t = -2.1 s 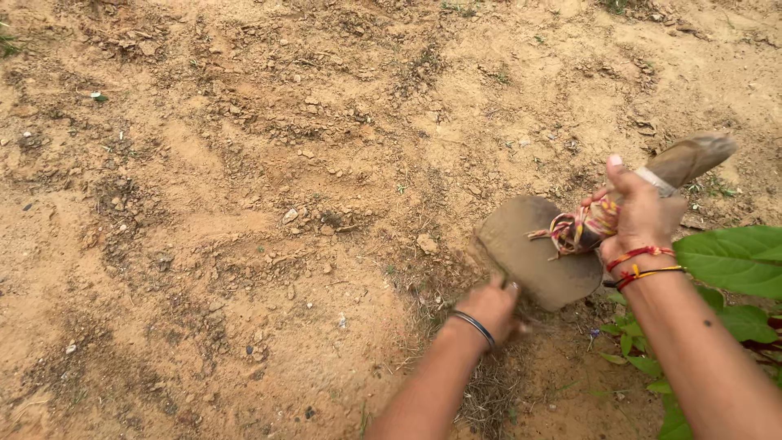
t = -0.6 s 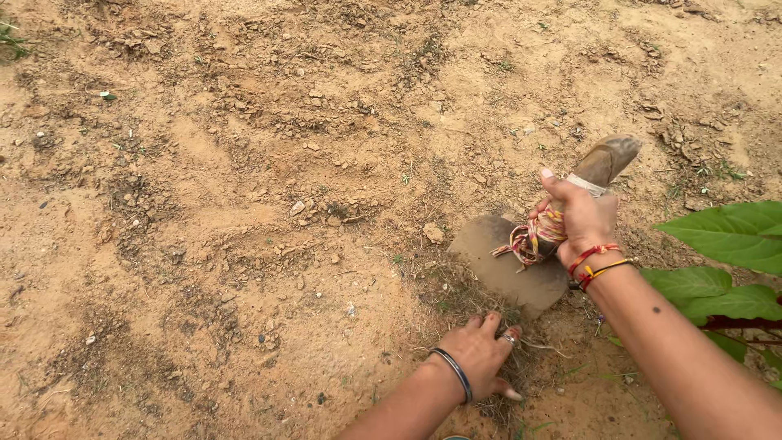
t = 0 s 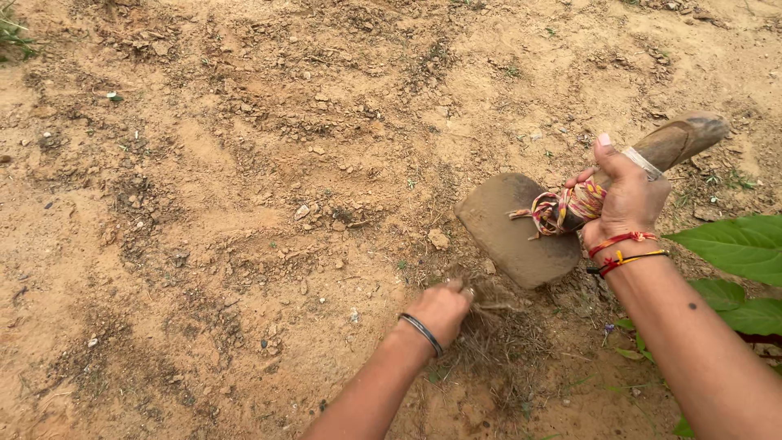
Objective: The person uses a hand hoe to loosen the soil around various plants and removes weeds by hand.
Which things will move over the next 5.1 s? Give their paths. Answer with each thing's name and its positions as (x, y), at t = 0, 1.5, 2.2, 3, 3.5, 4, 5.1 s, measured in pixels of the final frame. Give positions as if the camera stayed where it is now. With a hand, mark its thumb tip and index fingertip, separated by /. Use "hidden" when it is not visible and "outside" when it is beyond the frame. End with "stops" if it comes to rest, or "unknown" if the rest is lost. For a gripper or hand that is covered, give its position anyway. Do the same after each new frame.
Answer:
hand hoe with string-wrapped wooden handle: (569, 208) (510, 185) (495, 183) (507, 202) (484, 224) (482, 209) (482, 239)
bunch of dry weeds and roots: (486, 328) (430, 284) (443, 312) (445, 314) (452, 317) (436, 300) (419, 298)
left hand: (441, 309)/(458, 300) (394, 282)/(401, 268) (408, 337)/(415, 320) (435, 342)/(419, 323) (414, 335)/(418, 327) (405, 309)/(408, 293) (392, 307)/(395, 297)
right hand: (601, 142)/(610, 154) (509, 113)/(523, 123) (495, 121)/(506, 127) (502, 137)/(511, 143) (469, 170)/(480, 172) (469, 152)/(484, 151) (469, 197)/(480, 203)

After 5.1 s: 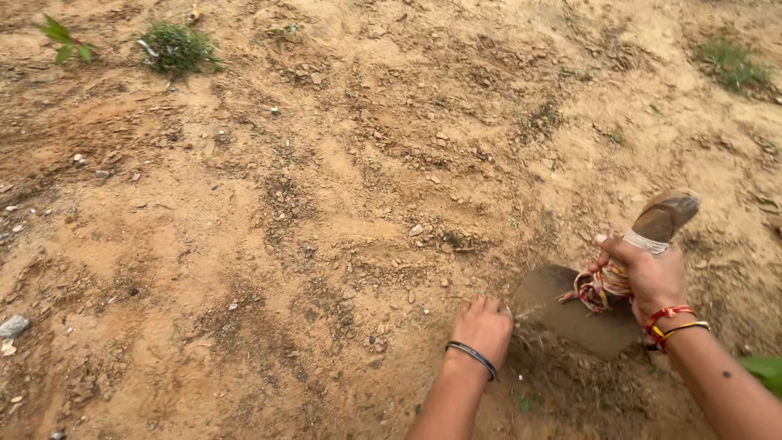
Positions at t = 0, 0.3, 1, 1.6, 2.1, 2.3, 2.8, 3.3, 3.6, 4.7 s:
hand hoe with string-wrapped wooden handle: (605, 284) (588, 292) (659, 270) (701, 289) (729, 301) (743, 316) (734, 361) (763, 348) (730, 389) (687, 381)
bunch of dry weeds and roots: (518, 330) (502, 305) (547, 381) (545, 395) (612, 418) (612, 394) (596, 397) outside outside outside
left hand: (493, 334)/(495, 324) (473, 312)/(476, 307) (505, 385)/(513, 378) (514, 406)/(516, 385) (580, 409)/(589, 400) (584, 385)/(591, 371) (553, 396)/(568, 382) (631, 439)/(634, 432) (576, 438)/(593, 427) outside/(599, 434)
right hand: (598, 242)/(607, 250) (581, 271)/(592, 276) (700, 221)/(705, 233) (773, 241)/(761, 258) outside outside (741, 303)/(750, 325) outside (746, 331)/(758, 345) (706, 325)/(718, 339)

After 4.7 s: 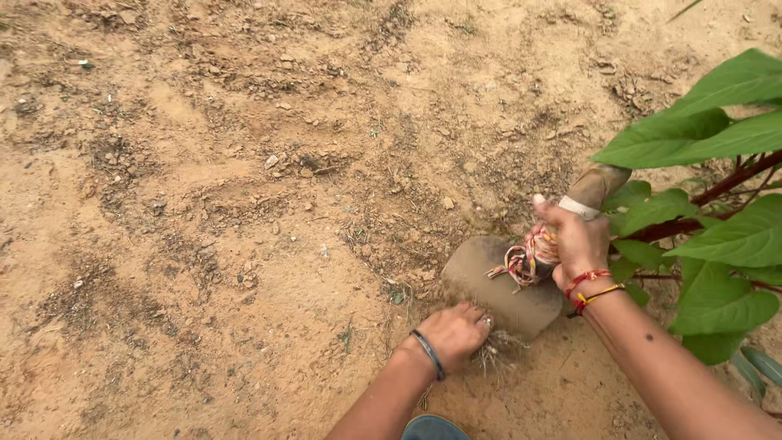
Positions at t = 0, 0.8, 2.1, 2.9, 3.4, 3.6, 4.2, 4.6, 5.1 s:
hand hoe with string-wrapped wooden handle: (534, 257) (570, 225) (553, 239) (519, 211) (517, 213) (493, 242) (464, 248) (472, 223) (472, 196)
bunch of dry weeds and roots: (495, 345) (499, 357) (435, 302) (422, 267) (399, 277) (387, 282) (368, 297) (395, 305) (366, 254)
left hand: (468, 340)/(478, 324) (472, 345)/(484, 337) (406, 305)/(414, 295) (395, 284)/(400, 272) (372, 293)/(376, 275) (364, 303)/(366, 287) (346, 315)/(348, 307) (371, 311)/(377, 299) (354, 277)/(351, 264)
right hand: (542, 203)/(553, 212) (603, 156)/(610, 157) (557, 170)/(571, 188) (528, 153)/(540, 164) (525, 150)/(538, 159) (484, 182)/(499, 192) (441, 192)/(454, 201) (451, 166)/(469, 172) (463, 132)/(481, 142)

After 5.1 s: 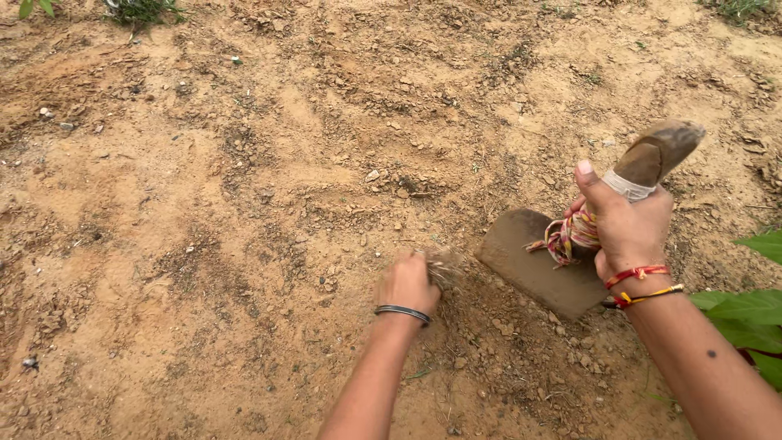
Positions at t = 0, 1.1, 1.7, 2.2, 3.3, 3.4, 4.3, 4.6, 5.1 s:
hand hoe with string-wrapped wooden handle: (577, 235) (556, 249) (555, 241) (520, 226) (539, 252) (541, 254) (536, 265) (533, 262) (533, 256)
bunch of dry weeds and roots: (441, 266) (477, 288) (426, 257) (426, 247) (474, 277) (454, 264) (380, 174) (348, 150) (418, 270)
left hand: (426, 287)/(424, 273) (447, 295)/(455, 288) (419, 275)/(410, 256) (407, 263)/(407, 250) (443, 283)/(442, 265) (431, 273)/(428, 255) (380, 192)/(382, 190) (357, 164)/(355, 161) (411, 281)/(395, 243)
right hand: (582, 167)/(599, 180) (554, 192)/(575, 197) (540, 183)/(567, 185) (524, 164)/(549, 166) (530, 209)/(544, 223) (530, 212)/(546, 225) (530, 234)/(555, 237) (529, 230)/(553, 232) (526, 225)/(548, 229)

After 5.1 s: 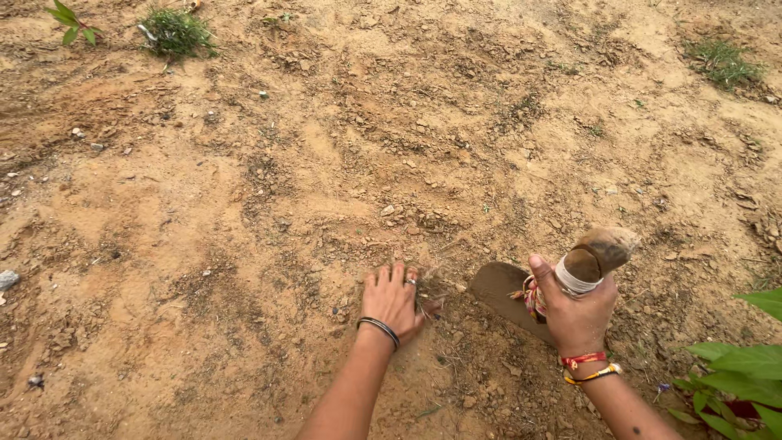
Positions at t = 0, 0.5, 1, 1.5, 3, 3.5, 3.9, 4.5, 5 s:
hand hoe with string-wrapped wooden handle: (542, 291) (542, 292) (541, 286) (513, 270) (545, 281) (566, 291) (575, 295) (573, 295) (567, 300)
bunch of dry weeds and roots: (426, 297) (378, 266) (394, 269) (416, 313) (459, 331) (491, 366) (482, 330) (470, 327) (443, 312)
left hand: (420, 308)/(405, 270) (371, 273)/(364, 269) (377, 272)/(372, 270) (398, 323)/(394, 306) (431, 330)/(436, 323) (468, 358)/(471, 342) (458, 343)/(469, 320) (457, 335)/(454, 313) (430, 310)/(428, 297)
right hand: (536, 261)/(557, 265) (537, 259)/(561, 262) (540, 248)/(564, 253) (519, 213)/(544, 218) (547, 215)/(576, 218) (580, 221)/(601, 229) (585, 223)/(608, 231) (582, 227)/(603, 232) (573, 236)/(594, 242)

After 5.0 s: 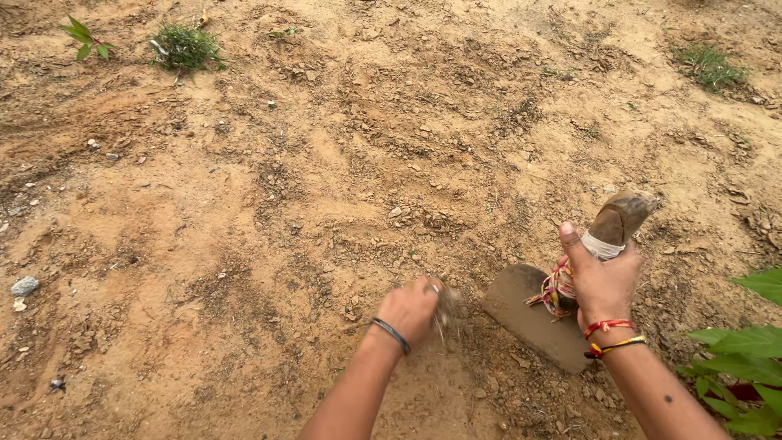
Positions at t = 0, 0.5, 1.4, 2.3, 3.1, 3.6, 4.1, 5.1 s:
hand hoe with string-wrapped wooden handle: (563, 288) (550, 293) (511, 257) (359, 242) (340, 241) (358, 245) (379, 235) (523, 287)
bunch of dry weeds and roots: (445, 309) (415, 260) (335, 201) (320, 224) (195, 104) (175, 76) stops
left hand: (432, 307)/(430, 294) (398, 265)/(400, 257) (324, 217)/(320, 209) (304, 204)/(321, 209) (205, 103)/(205, 109) (229, 129)/(201, 113) (316, 204)/(306, 122) (409, 276)/(408, 231)
right hand: (565, 227)/(586, 232) (548, 241)/(569, 248) (501, 201)/(521, 206) (337, 203)/(351, 212) (342, 250)/(345, 234) (360, 248)/(364, 245) (372, 214)/(383, 211) (528, 214)/(542, 220)

